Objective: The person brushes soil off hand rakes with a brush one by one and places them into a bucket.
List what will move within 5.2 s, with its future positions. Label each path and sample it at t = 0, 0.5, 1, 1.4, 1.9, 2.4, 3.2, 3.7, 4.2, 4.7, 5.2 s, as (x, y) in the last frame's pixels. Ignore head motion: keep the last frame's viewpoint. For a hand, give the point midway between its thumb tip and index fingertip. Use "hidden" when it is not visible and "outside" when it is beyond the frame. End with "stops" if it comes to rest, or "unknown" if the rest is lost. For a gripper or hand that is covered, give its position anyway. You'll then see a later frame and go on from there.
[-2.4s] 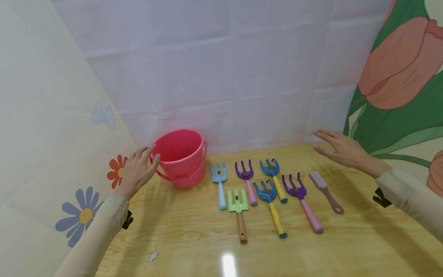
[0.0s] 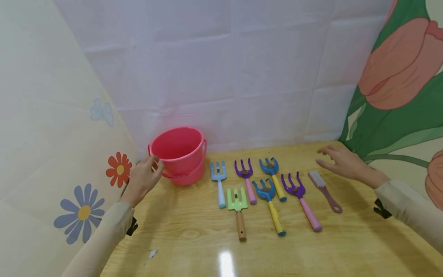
left hand: (161, 164) (162, 166) (164, 169) (167, 171) (169, 174) (174, 175) (179, 179) (181, 183) (189, 186) (197, 186) (202, 187)
right hand: (322, 158) (322, 162) (322, 165) (321, 167) (319, 170) (319, 172) (319, 177) (322, 181) (324, 183) (327, 188) (327, 190)

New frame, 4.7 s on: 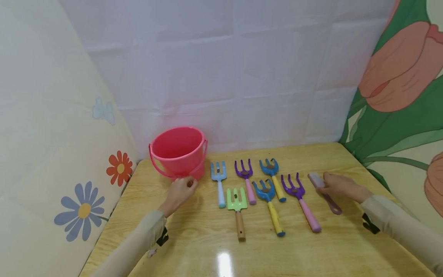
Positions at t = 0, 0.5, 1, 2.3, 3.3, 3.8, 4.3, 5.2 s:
mauve brush with white bristles: (325, 193) (325, 193) (325, 193) (325, 192) (326, 188) (325, 184) (324, 182) (321, 181)
left hand: (196, 186) (202, 187) (206, 185) (214, 191) (219, 189) (219, 190) stops
right hand: (326, 190) (327, 192) (327, 192) (327, 190) (329, 190) (325, 185) (324, 180) (320, 180)

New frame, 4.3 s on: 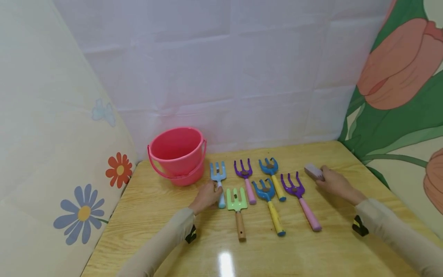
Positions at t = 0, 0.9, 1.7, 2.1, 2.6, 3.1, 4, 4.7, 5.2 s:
mauve brush with white bristles: (324, 181) (320, 180) (320, 180) (319, 181) (319, 181) (319, 182) (319, 183) (315, 181) (315, 176)
right hand: (324, 179) (319, 178) (320, 179) (319, 179) (319, 180) (320, 181) (318, 181) (314, 179) (313, 174)

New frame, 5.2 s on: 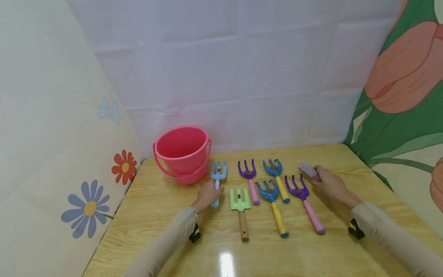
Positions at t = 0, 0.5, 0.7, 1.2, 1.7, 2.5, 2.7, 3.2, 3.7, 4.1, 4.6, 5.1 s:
mauve brush with white bristles: (319, 178) (314, 173) (313, 173) (311, 169) (308, 169) (303, 170) (302, 170) (298, 170) (294, 169) (289, 169) (285, 169) (280, 169)
right hand: (317, 177) (313, 170) (312, 170) (313, 168) (311, 172) (305, 172) (304, 172) (301, 172) (296, 172) (290, 169) (287, 168) (281, 168)

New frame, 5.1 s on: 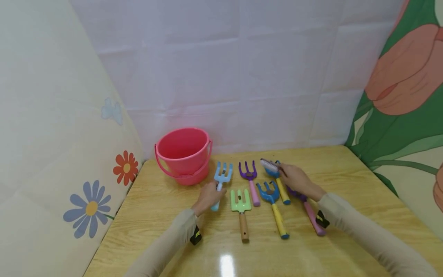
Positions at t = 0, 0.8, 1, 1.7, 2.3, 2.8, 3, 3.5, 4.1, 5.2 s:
mauve brush with white bristles: (281, 171) (272, 171) (270, 172) (264, 173) (255, 175) (249, 176) (248, 176) (245, 175) stops
right hand: (281, 170) (273, 170) (271, 171) (264, 173) (255, 173) (249, 174) (248, 174) (244, 173) stops

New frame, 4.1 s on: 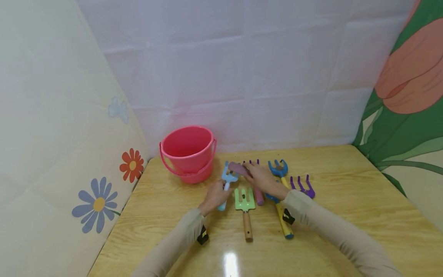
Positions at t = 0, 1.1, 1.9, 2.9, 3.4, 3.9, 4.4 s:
mauve brush with white bristles: (248, 173) (248, 175) (251, 175) (265, 173) (269, 174) stops
light blue hand rake: (227, 185) (227, 185) (227, 185) (225, 181) (225, 177) (226, 173) (225, 164)
left hand: (233, 191) (232, 191) (232, 190) (229, 188) (229, 185) (229, 181) (228, 173)
right hand: (245, 171) (246, 174) (248, 174) (264, 172) (268, 174) stops

